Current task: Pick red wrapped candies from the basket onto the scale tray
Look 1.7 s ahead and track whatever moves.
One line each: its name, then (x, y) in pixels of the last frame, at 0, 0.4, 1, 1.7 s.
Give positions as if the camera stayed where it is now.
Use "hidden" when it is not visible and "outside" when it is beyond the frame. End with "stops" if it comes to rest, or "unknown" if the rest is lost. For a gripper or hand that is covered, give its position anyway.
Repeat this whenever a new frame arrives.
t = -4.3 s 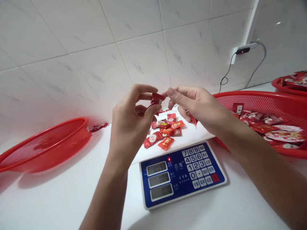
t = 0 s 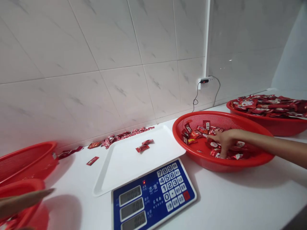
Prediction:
bunch of red and white candy packets: hidden (214, 148) (162, 136) (144, 145)
dark red wrapped candy: hidden hidden (139, 126) (129, 139)

